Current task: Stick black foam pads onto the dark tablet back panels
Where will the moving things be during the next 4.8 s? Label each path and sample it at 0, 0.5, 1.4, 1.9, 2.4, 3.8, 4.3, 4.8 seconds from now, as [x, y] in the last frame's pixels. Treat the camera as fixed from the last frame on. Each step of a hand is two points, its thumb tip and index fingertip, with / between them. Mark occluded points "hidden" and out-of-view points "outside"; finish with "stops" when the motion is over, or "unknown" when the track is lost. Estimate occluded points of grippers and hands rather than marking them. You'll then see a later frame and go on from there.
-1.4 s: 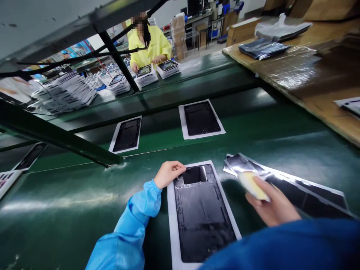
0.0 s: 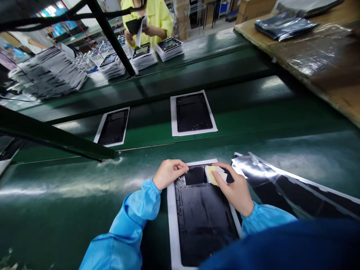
yellow and white wiping pad: [215, 175] [215, 175] [214, 175] [214, 175] [205, 174] [232, 178] stops
dark tablet back panel on white sheet: [203, 214] [203, 214] [203, 214] [203, 214] [203, 214] [203, 214] [195, 197] [222, 209]
left hand: [187, 169]/[187, 171] [187, 169]/[187, 171] [187, 173]/[188, 171] [185, 179]/[189, 173] [175, 185]/[189, 183] [204, 176]/[207, 167] [202, 163]/[194, 163] [177, 151]/[177, 140]
right hand: [215, 171]/[213, 167] [213, 172]/[211, 167] [213, 172]/[212, 168] [213, 173]/[211, 168] [202, 172]/[199, 167] [232, 175]/[228, 168] unknown

